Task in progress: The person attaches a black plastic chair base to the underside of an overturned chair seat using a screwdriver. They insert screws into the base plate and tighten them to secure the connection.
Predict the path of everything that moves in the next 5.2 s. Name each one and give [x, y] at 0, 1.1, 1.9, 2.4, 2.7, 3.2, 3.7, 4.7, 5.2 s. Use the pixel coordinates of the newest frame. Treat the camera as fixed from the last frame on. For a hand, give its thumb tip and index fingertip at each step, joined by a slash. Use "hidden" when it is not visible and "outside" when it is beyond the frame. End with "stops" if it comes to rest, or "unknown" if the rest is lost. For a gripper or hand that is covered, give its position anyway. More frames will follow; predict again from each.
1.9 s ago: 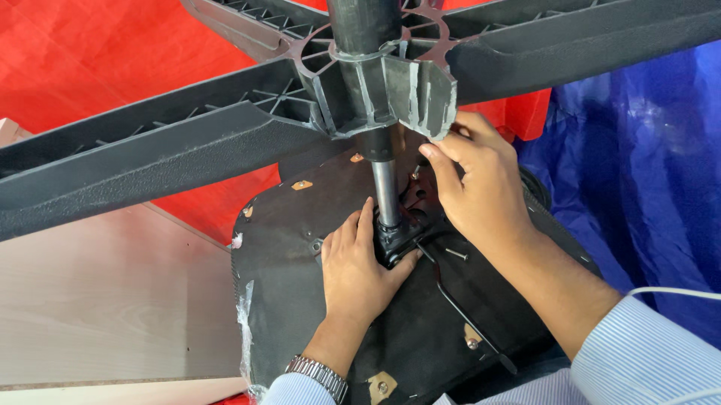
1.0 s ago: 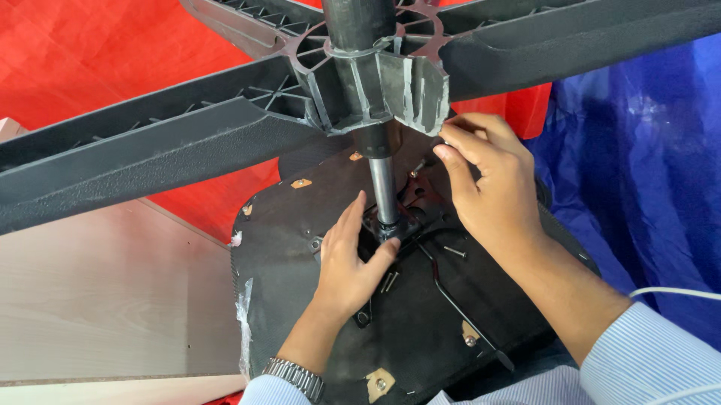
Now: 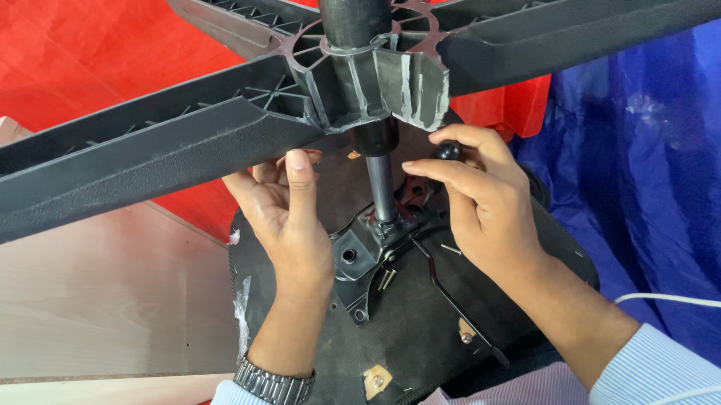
black-handled screwdriver: [444, 155] [437, 153] [426, 156] [424, 156] [421, 153] [423, 145] stops
left hand: [303, 156]/[249, 126] [322, 178]/[272, 154] [414, 236]/[375, 199] stops
right hand: [451, 170]/[414, 162] [450, 142]/[448, 128] [436, 139]/[432, 124] [432, 142]/[428, 127] [424, 142]/[420, 126] [422, 139]/[413, 114] [420, 151]/[417, 118] [418, 145]/[414, 116] [431, 140]/[420, 112]

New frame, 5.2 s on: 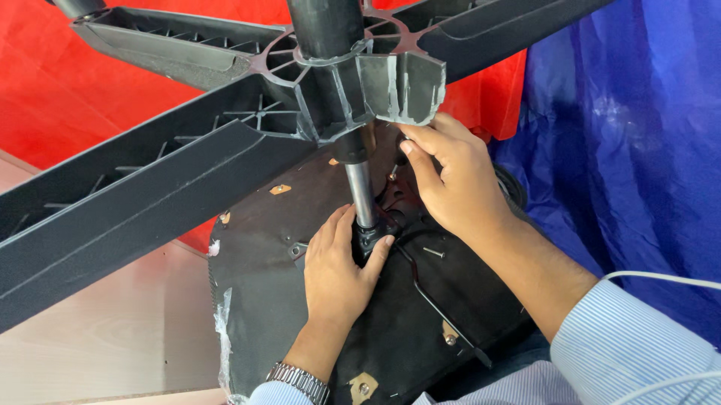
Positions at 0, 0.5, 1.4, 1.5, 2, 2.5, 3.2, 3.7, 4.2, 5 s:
black-handled screwdriver: [402, 153] [402, 154] [441, 173] [440, 178] [443, 181] [441, 182] [434, 186] [447, 166] [437, 159] [432, 158]
left hand: [388, 240]/[352, 208] [388, 239]/[353, 208] [386, 239]/[350, 202] [371, 229]/[338, 192] [229, 225]/[297, 142] [196, 204]/[290, 129] [240, 139]/[260, 126] [383, 215]/[345, 173] [370, 209]/[366, 206] [368, 208]/[368, 207]
right hand: [406, 144]/[394, 117] [405, 148]/[392, 124] [484, 170]/[484, 157] [483, 176]/[482, 164] [482, 178]/[478, 166] [489, 175]/[482, 165] [477, 178]/[471, 167] [490, 160]/[491, 148] [466, 145]/[467, 129] [450, 144]/[452, 122]

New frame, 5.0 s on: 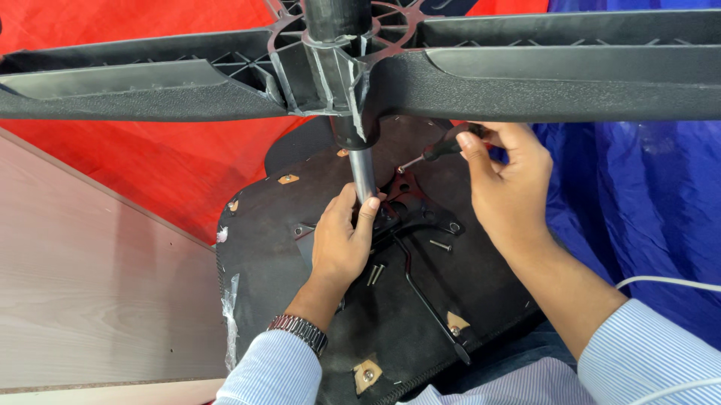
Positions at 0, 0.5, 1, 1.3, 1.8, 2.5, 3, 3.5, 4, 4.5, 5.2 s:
black-handled screwdriver: [442, 149] [431, 147] [417, 148] [411, 148] [406, 147] [411, 144] [413, 146] [413, 134] [414, 148] [446, 156] [467, 153]
left hand: [376, 197]/[376, 197] [376, 199]/[375, 198] [383, 205]/[375, 199] [383, 205]/[373, 199] [382, 204]/[371, 197] [380, 202]/[371, 195] [380, 203]/[371, 196] [380, 202]/[371, 193] [381, 202]/[371, 193] [381, 202]/[372, 196] [402, 204]/[373, 162]
right hand: [461, 136]/[464, 113] [444, 136]/[449, 117] [423, 136]/[420, 107] [415, 132]/[412, 107] [407, 135]/[404, 115] [416, 131]/[415, 127] [410, 133]/[415, 125] [401, 136]/[408, 126] [416, 148]/[407, 123] [489, 153]/[491, 140] [503, 165]/[489, 161]

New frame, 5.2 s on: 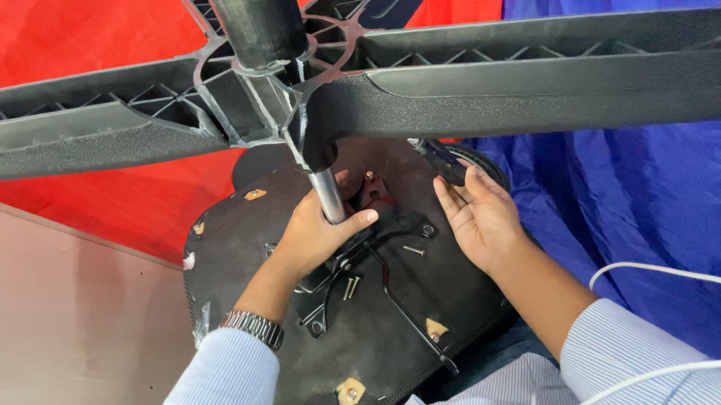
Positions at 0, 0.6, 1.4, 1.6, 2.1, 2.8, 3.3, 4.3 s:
black-handled screwdriver: [437, 158] [425, 162] [417, 163] [428, 168] [416, 176] [417, 179] [422, 175] [399, 152]
left hand: [374, 217]/[343, 174] [359, 201]/[359, 193] [356, 198]/[358, 198] [357, 200]/[358, 197] [357, 200]/[358, 199] [359, 200]/[358, 199] [361, 200]/[358, 199] [364, 206]/[353, 202]
right hand: [473, 166]/[459, 163] [465, 165]/[452, 168] [474, 162]/[448, 165] [477, 159]/[453, 169] [459, 165]/[450, 169] [463, 162]/[451, 169] [478, 157]/[467, 159] [386, 163]/[393, 134]

